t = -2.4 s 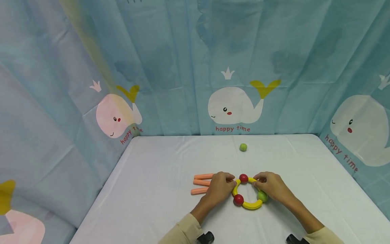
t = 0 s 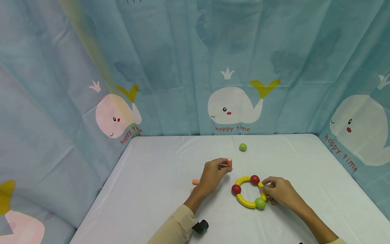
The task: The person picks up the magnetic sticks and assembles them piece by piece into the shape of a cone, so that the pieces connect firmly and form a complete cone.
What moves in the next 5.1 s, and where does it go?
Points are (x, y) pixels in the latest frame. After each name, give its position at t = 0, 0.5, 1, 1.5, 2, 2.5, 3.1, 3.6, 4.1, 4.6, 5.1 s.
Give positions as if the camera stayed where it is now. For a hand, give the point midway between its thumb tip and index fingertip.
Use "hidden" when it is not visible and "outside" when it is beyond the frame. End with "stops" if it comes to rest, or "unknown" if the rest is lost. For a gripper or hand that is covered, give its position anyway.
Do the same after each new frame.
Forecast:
orange magnetic stick: (230, 165) (249, 168) (255, 171) (255, 170) (255, 171) (257, 173) (259, 174) stops
orange magnetic stick: (196, 182) (196, 182) (196, 182) (196, 182) (196, 182) (196, 182) (203, 183) (204, 173) (213, 169) (227, 171) (238, 174)
left hand: (228, 167) (249, 172) (254, 172) (253, 173) (232, 176) (203, 177) (196, 184) (199, 177) (212, 173) (227, 176) (237, 179)

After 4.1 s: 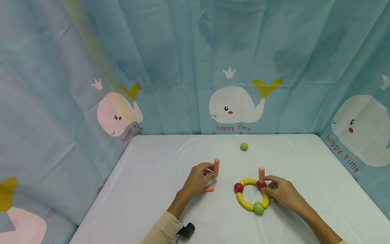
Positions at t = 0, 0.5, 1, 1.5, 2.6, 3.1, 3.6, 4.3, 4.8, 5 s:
yellow magnetic ring with red and green balls: (253, 195) (252, 193) (252, 193) (252, 193) (251, 191) (250, 189) (250, 188) (247, 188) (244, 189) (243, 189)
orange magnetic stick: (261, 175) (262, 174) (262, 174) (262, 174) (262, 172) (264, 176) (264, 176) (265, 180) (258, 190) (257, 190)
orange magnetic stick: (216, 167) (230, 170) (240, 173) (243, 177) (245, 176) (253, 184) (253, 184) (252, 188) (246, 190) (245, 190)
left hand: (213, 172) (228, 175) (239, 179) (240, 182) (234, 190) (234, 180) (236, 180) (235, 179) (239, 176) (240, 177)
right hand: (260, 187) (259, 188) (259, 188) (259, 188) (257, 185) (261, 189) (261, 189) (258, 194) (252, 203) (250, 205)

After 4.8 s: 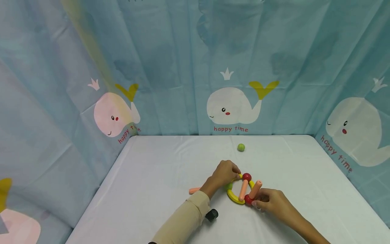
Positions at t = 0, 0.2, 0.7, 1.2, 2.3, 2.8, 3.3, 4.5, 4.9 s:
orange magnetic stick: (243, 190) (242, 190) (242, 190) (242, 190) (244, 186) (246, 179) (248, 174) stops
orange magnetic stick: (194, 190) (194, 190) (194, 190) (202, 190) (218, 173) (226, 172) (233, 173) stops
left hand: (237, 177) (237, 177) (217, 178) (198, 194) (215, 177) (223, 175) (231, 175) (230, 180) (230, 180)
right hand: (249, 203) (247, 205) (251, 194) (246, 179) (246, 181) (248, 180) (249, 180) (249, 180) (251, 175)

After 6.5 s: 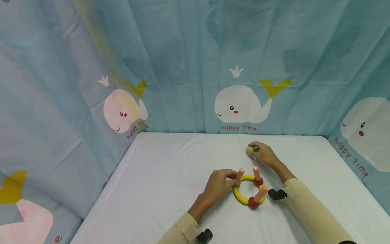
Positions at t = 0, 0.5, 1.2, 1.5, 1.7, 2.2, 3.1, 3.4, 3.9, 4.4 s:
green magnetic ball: (250, 150) (251, 152) (257, 157) (255, 160) (254, 164) (254, 164) (252, 164) stops
left hand: (238, 180) (238, 180) (237, 180) (238, 179) (238, 179) (240, 175) stops
right hand: (246, 150) (248, 154) (253, 158) (253, 162) (252, 165) (252, 166) (251, 165) (260, 170) (256, 197) (252, 196)

